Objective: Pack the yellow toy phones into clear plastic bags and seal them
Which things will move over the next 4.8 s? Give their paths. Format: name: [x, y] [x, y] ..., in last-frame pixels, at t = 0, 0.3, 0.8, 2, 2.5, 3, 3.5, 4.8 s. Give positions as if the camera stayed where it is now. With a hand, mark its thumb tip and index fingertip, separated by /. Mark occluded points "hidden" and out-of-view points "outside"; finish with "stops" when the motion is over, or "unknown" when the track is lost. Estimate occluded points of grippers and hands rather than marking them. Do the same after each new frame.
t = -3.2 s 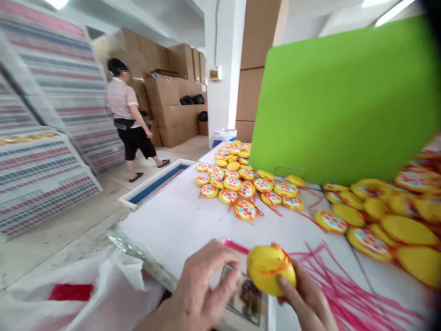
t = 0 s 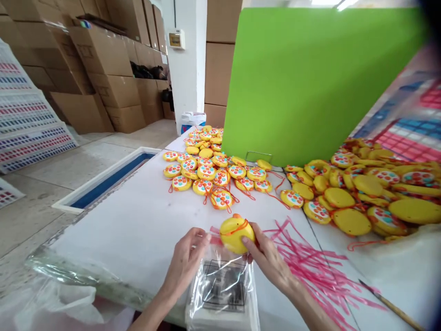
yellow toy phone: [236, 234] [232, 236] [239, 237] [229, 274] [232, 272] [234, 275] [234, 276] [237, 271]
clear plastic bag: [222, 280] [223, 269] [232, 250] [224, 280] [229, 276] [229, 275] [228, 280] [235, 275]
pink adhesive backing strip: [216, 234] [214, 228] [231, 227] [224, 239] [222, 235] [225, 235] [223, 233] hidden
left hand: [208, 234]/[208, 241] [215, 223]/[215, 233] [226, 216]/[224, 227] [216, 231]/[217, 241] [220, 226]/[220, 235] [222, 225]/[221, 234] [227, 236]/[231, 240] [223, 236]/[220, 239]
right hand: [243, 236]/[241, 229] [243, 233]/[239, 223] [245, 230]/[242, 232] [234, 249]/[228, 256] [222, 253]/[222, 248] [226, 244]/[227, 247] [227, 233]/[224, 234] [329, 264]/[321, 242]

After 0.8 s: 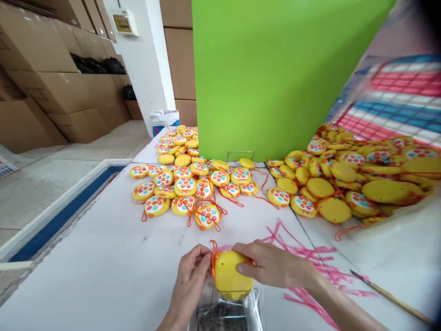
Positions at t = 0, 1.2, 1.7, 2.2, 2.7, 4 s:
yellow toy phone: [233, 274] outside [231, 325] [234, 325] [234, 326] [237, 318]
clear plastic bag: [227, 299] outside outside [228, 326] outside [235, 325]
pink adhesive backing strip: [222, 249] [216, 267] [214, 260] [217, 257] [215, 257] hidden
left hand: [213, 251]/[214, 263] [205, 277]/[208, 286] [208, 265]/[211, 274] [211, 261]/[212, 270] [218, 273]/[225, 275] [214, 276]/[211, 278]
right hand: [239, 263]/[235, 262] [229, 299]/[224, 306] [216, 300]/[216, 289] [219, 281]/[221, 282] [219, 266]/[215, 267] [328, 273]/[316, 247]

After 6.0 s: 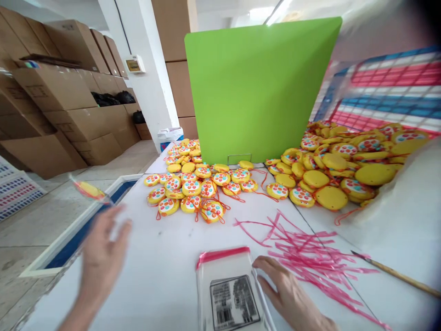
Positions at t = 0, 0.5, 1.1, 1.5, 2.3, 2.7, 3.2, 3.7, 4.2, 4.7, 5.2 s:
yellow toy phone: [212, 211] [212, 211] [214, 212] [236, 229] [237, 262] [242, 284] [222, 256] [222, 257] [230, 307] [227, 299] [230, 301]
clear plastic bag: [231, 294] [231, 294] [231, 294] [231, 294] [219, 299] [216, 299] [211, 307] [199, 305] [212, 319] [209, 311] [209, 310]
pink adhesive backing strip: [224, 254] [224, 254] [224, 254] [224, 254] [224, 254] [224, 254] [199, 257] [196, 262] [215, 262] [208, 255] [250, 246]
left hand: [133, 227]/[129, 214] [208, 315]/[201, 279] unknown
right hand: [267, 280]/[257, 268] outside/[245, 294] [223, 223]/[207, 205] [239, 232]/[237, 218] [245, 273]/[241, 245] [252, 283]/[242, 259] [232, 257]/[224, 241] [235, 255]/[229, 239] [222, 271]/[230, 280] [215, 255]/[215, 258] [268, 241]/[266, 243]

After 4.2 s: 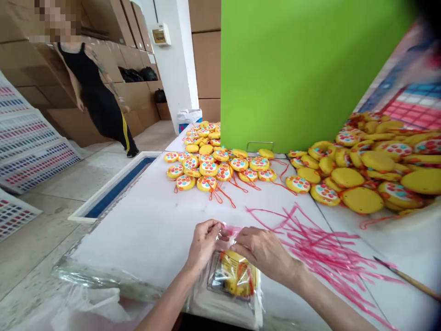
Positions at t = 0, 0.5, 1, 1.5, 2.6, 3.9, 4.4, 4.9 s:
yellow toy phone: [208, 168] [208, 168] [208, 168] [208, 168] [208, 168] [205, 158] [227, 197] [233, 225]
clear plastic bag: [233, 271] [230, 266] [231, 265] [234, 263] [234, 262] hidden hidden hidden
pink adhesive backing strip: [231, 231] [224, 226] [263, 226] hidden hidden hidden hidden hidden
left hand: [224, 222]/[226, 230] [227, 230]/[230, 232] [224, 230]/[227, 234] [224, 230]/[223, 233] [217, 236]/[213, 242] [218, 162]/[204, 158] [238, 197]/[224, 184] [242, 217]/[230, 207]
right hand: [232, 243]/[238, 252] [226, 229]/[226, 231] [281, 226]/[277, 227] [357, 269]/[346, 249] [265, 245]/[257, 249] unknown

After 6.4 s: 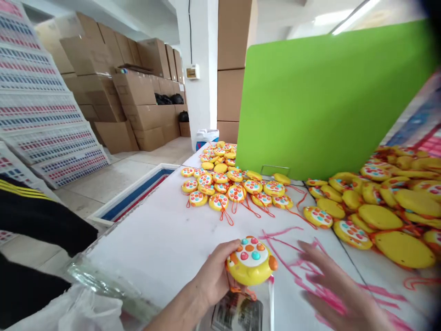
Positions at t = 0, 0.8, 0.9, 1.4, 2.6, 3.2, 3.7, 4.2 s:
yellow toy phone: [250, 261] [274, 228] [270, 242] [269, 266] [267, 267] [267, 266] [262, 273] [263, 278]
wooden-handled knife tool: outside outside outside outside outside [330, 307] [298, 300] [301, 308]
left hand: [241, 240]/[249, 248] [238, 295]/[239, 306] [248, 296]/[253, 291] [250, 276]/[250, 276] [255, 258]/[256, 249] [259, 256]/[260, 252] [261, 259]/[260, 258] [265, 264]/[263, 262]
right hand: [302, 286]/[300, 252] [281, 228]/[278, 226] [276, 244]/[275, 240] [277, 275]/[275, 261] outside [328, 306]/[322, 302] [285, 291]/[285, 299] [284, 294]/[286, 307]

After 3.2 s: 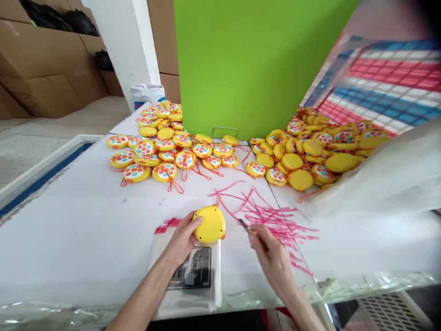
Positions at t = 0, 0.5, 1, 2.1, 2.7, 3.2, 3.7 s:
yellow toy phone: [209, 224] [206, 232] [207, 236] [208, 239] stops
wooden-handled knife tool: [256, 236] [228, 241] [229, 245] [231, 249] stops
left hand: [205, 216]/[207, 212] [206, 219]/[206, 218] [210, 222]/[210, 219] [212, 225]/[212, 223] [212, 226]/[213, 226] stops
right hand: [256, 236]/[252, 234] [226, 237]/[226, 244] [225, 240]/[226, 249] [228, 242]/[229, 251] [229, 244]/[230, 253] [227, 245]/[230, 255] [226, 241]/[229, 253]

